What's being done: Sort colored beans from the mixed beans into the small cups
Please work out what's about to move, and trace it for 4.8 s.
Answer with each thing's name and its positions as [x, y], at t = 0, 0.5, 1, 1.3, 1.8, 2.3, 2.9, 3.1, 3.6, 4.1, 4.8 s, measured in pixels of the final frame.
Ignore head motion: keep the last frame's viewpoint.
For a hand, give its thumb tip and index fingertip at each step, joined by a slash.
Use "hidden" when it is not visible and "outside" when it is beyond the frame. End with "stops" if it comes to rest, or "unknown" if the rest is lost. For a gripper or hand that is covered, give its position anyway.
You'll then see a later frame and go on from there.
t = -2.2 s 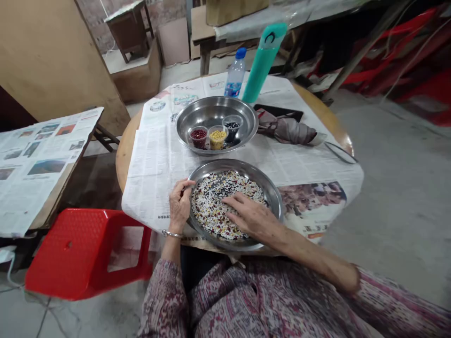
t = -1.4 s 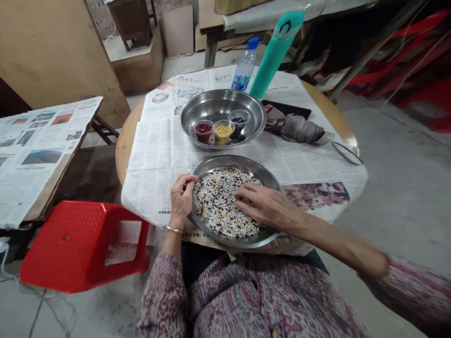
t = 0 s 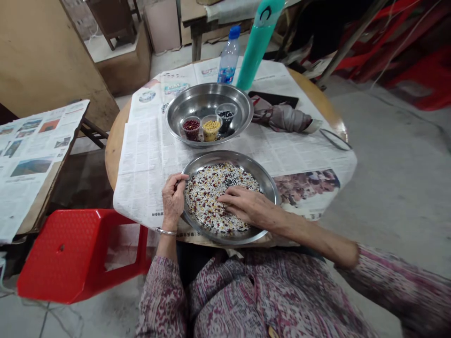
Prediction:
right hand: [226, 207]/[217, 205] [226, 187]/[217, 184] [219, 200]/[209, 201] [220, 198]/[212, 200] [214, 197]/[212, 199] [218, 197]/[213, 198] [216, 196]/[212, 197] [216, 196]/[212, 197] [219, 195]/[211, 196] [222, 197]/[216, 197] [206, 190]/[202, 181]

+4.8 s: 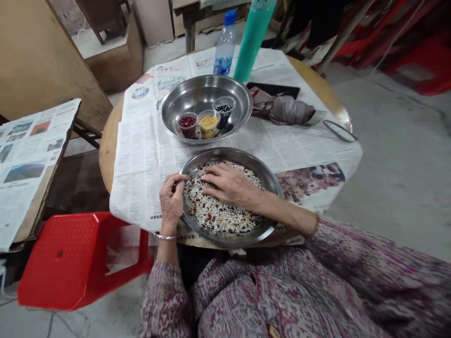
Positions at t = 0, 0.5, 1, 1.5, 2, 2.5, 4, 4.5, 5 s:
mixed beans and grains: [221, 201] [220, 196] [220, 199] [221, 195] [217, 196] [223, 197] [218, 191] [218, 190] [222, 187]
left hand: [182, 182]/[187, 179] [183, 182]/[187, 179] [182, 181]/[187, 179] [182, 182]/[186, 179] [182, 183]/[185, 175] [240, 211]/[239, 179] [218, 213]/[223, 200] [221, 208]/[224, 203] [181, 124]/[183, 125]
right hand: [205, 190]/[201, 181] [239, 206]/[232, 211] [225, 186]/[214, 179] [217, 211]/[211, 208] [245, 192]/[234, 186] [251, 192]/[238, 182] [238, 186]/[230, 180] stops

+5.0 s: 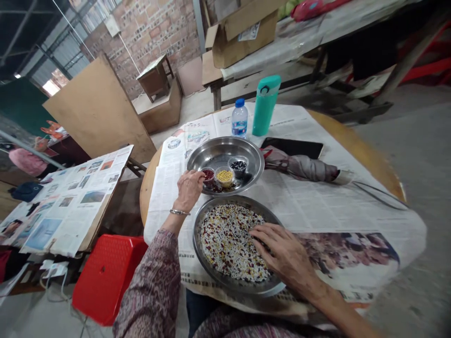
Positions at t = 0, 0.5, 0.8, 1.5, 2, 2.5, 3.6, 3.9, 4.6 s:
left hand: [203, 177]/[205, 178] [208, 170]/[210, 174] [235, 226]/[235, 227] [237, 229]/[237, 219] [225, 261]/[224, 237] [249, 242]/[257, 236] [248, 236]/[252, 228] [245, 242]/[242, 236] [249, 244]/[254, 236]
right hand: [254, 239]/[249, 233] [256, 238]/[249, 234] [258, 239]/[250, 234] [258, 239]/[251, 236] [258, 240]/[251, 237] [261, 239]/[253, 235] [268, 238]/[258, 229] [266, 238]/[257, 229] [265, 237]/[255, 224]

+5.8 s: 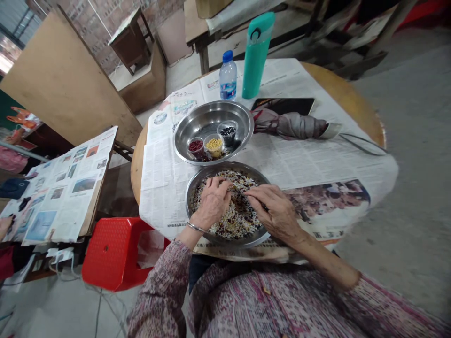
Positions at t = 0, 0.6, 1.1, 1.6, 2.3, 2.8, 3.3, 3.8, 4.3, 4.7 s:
left hand: [229, 191]/[234, 186] [241, 200]/[241, 200] [251, 211]/[247, 191] [242, 212]/[242, 211] [257, 213]/[256, 196] [239, 209]/[239, 209] [229, 218]/[230, 207] [239, 215]/[235, 207] [235, 215]/[243, 212] [247, 203]/[250, 195]

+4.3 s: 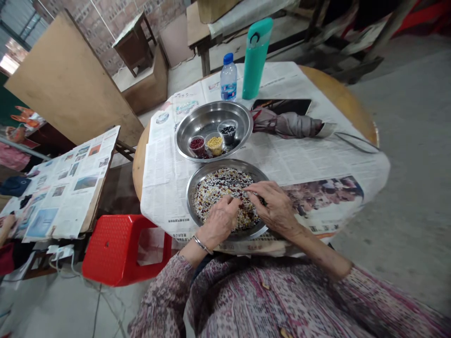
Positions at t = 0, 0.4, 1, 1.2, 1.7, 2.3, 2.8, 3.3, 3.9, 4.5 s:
left hand: [234, 210]/[242, 207] [246, 199]/[250, 191] [223, 188]/[223, 186] [232, 195]/[233, 188] [233, 194]/[236, 187] [226, 189]/[229, 186] [233, 185]/[234, 181] [228, 185]/[230, 183] [232, 194]/[237, 194] [240, 187]/[242, 187]

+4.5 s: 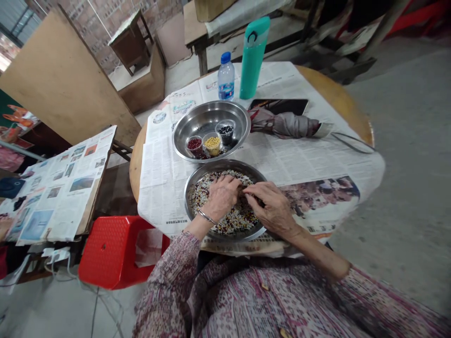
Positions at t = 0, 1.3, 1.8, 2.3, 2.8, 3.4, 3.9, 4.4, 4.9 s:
left hand: [238, 188]/[240, 188] [201, 211]/[205, 209] stops
right hand: [248, 195]/[241, 193] [232, 194]/[228, 191] [223, 211]/[217, 209] [239, 208]/[231, 204] [231, 222]/[230, 223] [223, 181]/[218, 181] [224, 189]/[221, 187] [228, 204]/[220, 203] [226, 191]/[221, 189]

